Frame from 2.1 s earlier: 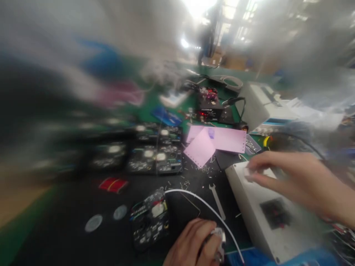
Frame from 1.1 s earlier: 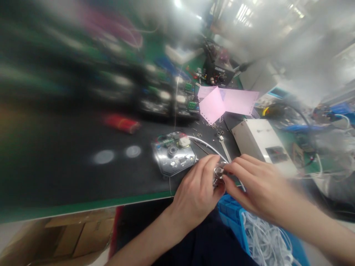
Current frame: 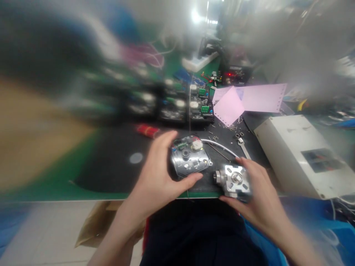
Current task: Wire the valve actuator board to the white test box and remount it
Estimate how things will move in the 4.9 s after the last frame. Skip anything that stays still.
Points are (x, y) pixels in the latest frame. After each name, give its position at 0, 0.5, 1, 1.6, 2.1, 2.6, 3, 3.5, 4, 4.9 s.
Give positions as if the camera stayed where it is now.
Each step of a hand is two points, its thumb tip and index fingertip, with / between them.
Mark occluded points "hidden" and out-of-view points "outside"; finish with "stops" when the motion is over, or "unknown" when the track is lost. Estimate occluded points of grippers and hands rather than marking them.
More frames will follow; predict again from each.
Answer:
black valve actuator with circuit board: (189, 156) (178, 146) (182, 138) (188, 135) (222, 168) (219, 171) (220, 173) (221, 173) (220, 170) (226, 177)
silver metal valve body: (235, 180) (234, 180) (218, 182) (211, 174) hidden hidden hidden hidden hidden hidden
white actuator cable: (225, 148) (230, 150) (242, 141) (247, 152) (250, 145) (244, 136) (242, 136) (238, 136) (239, 135) (234, 133)
left hand: (196, 171)/(179, 132) (178, 153)/(176, 131) (177, 132)/(188, 129) (208, 153)/(183, 129) (245, 179)/(194, 156) (240, 178)/(189, 156) (240, 185)/(195, 157) (245, 194)/(200, 154) (226, 203)/(203, 140) (228, 208)/(210, 147)
right hand: (224, 194)/(240, 159) (224, 191)/(238, 162) (212, 195)/(222, 164) (200, 186)/(219, 161) (213, 184)/(214, 165) (213, 180)/(212, 172) (209, 191)/(231, 157) (212, 197)/(230, 157) (211, 197)/(225, 157) (256, 202)/(261, 166)

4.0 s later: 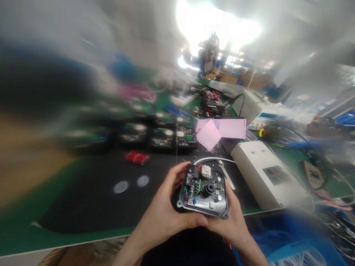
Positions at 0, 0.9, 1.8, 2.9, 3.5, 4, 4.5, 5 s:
black valve actuator with circuit board: (204, 191) (207, 196) (210, 199) (205, 193) (201, 174) (205, 170) (209, 168) (210, 169)
silver metal valve body: hidden hidden hidden hidden (200, 204) (205, 202) (208, 201) (209, 204)
long pink paper slip: (224, 129) (224, 129) (216, 125) (223, 125) stops
white actuator cable: (217, 159) (211, 155) (210, 155) (214, 155) (225, 159) (227, 159) stops
left hand: (208, 221)/(188, 165) (210, 227)/(194, 170) (208, 178)/(202, 177) (208, 228)/(193, 166) (204, 183)/(198, 166) (204, 167)/(204, 162) (212, 169)/(206, 161) (217, 178)/(203, 161)
right hand: (196, 219)/(207, 179) (236, 220)/(235, 184) (226, 123)/(224, 128) (223, 237)/(225, 190) (193, 207)/(198, 187) (202, 201)/(201, 189) (208, 192)/(204, 180) (208, 196)/(206, 183)

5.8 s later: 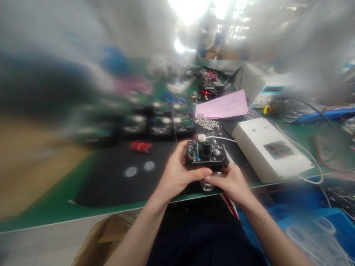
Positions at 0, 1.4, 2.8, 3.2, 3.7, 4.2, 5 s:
black valve actuator with circuit board: (206, 154) (205, 162) (204, 159) (205, 161) (203, 160) (205, 159) (205, 159)
white test box: (270, 149) (270, 149) (270, 149) (272, 147) (266, 143) stops
white actuator cable: (223, 138) (217, 138) (234, 128) (232, 124) (233, 125) (228, 123) (234, 121)
left hand: (212, 170)/(199, 142) (209, 186)/(194, 143) (210, 176)/(191, 141) (216, 175)/(189, 138) (209, 175)/(186, 140) (243, 221)/(248, 205) (274, 163)/(269, 165)
right hand: (204, 178)/(204, 166) (227, 150)/(223, 138) (296, 143)/(294, 143) (294, 153)/(288, 147) (286, 143)/(282, 136) (269, 138)/(266, 140) (273, 154)/(268, 153)

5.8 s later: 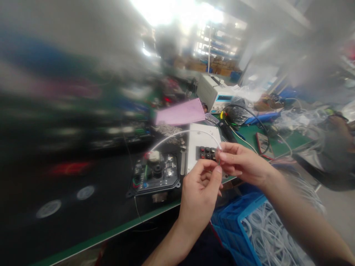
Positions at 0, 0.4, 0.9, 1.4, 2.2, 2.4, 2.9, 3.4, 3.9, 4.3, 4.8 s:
white actuator cable: (187, 131) (188, 129) (185, 132) (185, 132) (189, 126) (188, 124) (186, 125) (185, 125) (185, 125) (184, 125) (180, 125)
left hand: (222, 166)/(221, 170) (225, 169)/(221, 169) (221, 170)/(221, 167) (222, 173)/(224, 168) (220, 171)/(217, 158) (221, 168)/(217, 154) (220, 165)/(215, 152) (220, 166)/(213, 151) (219, 167)/(209, 151) (218, 167)/(209, 151) (219, 167)/(206, 151)
right hand: (219, 157)/(221, 157) (218, 157)/(220, 156) (215, 155)/(217, 158) (216, 156)/(217, 157) (219, 144)/(223, 146) (215, 139)/(220, 143) (216, 141)/(220, 144) (214, 144)/(218, 146) (213, 144)/(216, 144) (212, 146)/(215, 145) (209, 145)/(211, 146)

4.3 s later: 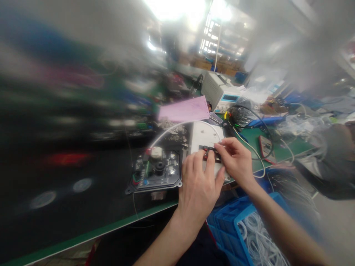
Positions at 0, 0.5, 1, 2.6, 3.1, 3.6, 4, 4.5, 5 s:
white actuator cable: (189, 122) (185, 122) (183, 123) (176, 126) (176, 126) (176, 126) (176, 126) (184, 128) (184, 128)
left hand: (221, 169)/(213, 151) (222, 168)/(209, 151) (222, 168)/(209, 150) (117, 191)/(105, 188) unknown
right hand: (216, 146)/(219, 145) (213, 145)/(214, 146) (211, 146)/(213, 146) (227, 93)/(222, 99) unknown

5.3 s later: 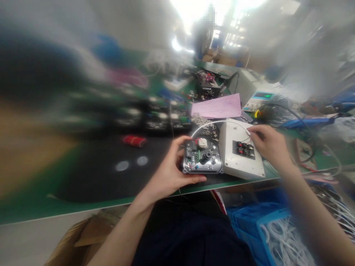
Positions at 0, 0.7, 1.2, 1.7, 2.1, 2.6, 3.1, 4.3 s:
black valve actuator with circuit board: (202, 156) (203, 156) (202, 157) (201, 157) (201, 157) (196, 150) (194, 147) (196, 150)
silver metal valve body: hidden hidden hidden hidden (200, 178) (195, 174) (195, 168) (195, 174)
white actuator cable: (219, 122) (219, 121) (218, 122) (218, 122) (223, 128) stops
left hand: (208, 181)/(193, 140) (207, 180)/(193, 141) (206, 180)/(194, 142) (205, 180)/(193, 141) (205, 180)/(194, 142) (200, 161)/(190, 142) (196, 150)/(192, 146) (196, 161)/(190, 142)
right hand: (251, 134)/(249, 130) (250, 134)/(248, 131) (250, 133)/(248, 131) (251, 133)/(250, 129) (218, 198)/(216, 187) (189, 182)/(209, 160) (187, 174)/(201, 158) (186, 178)/(203, 163)

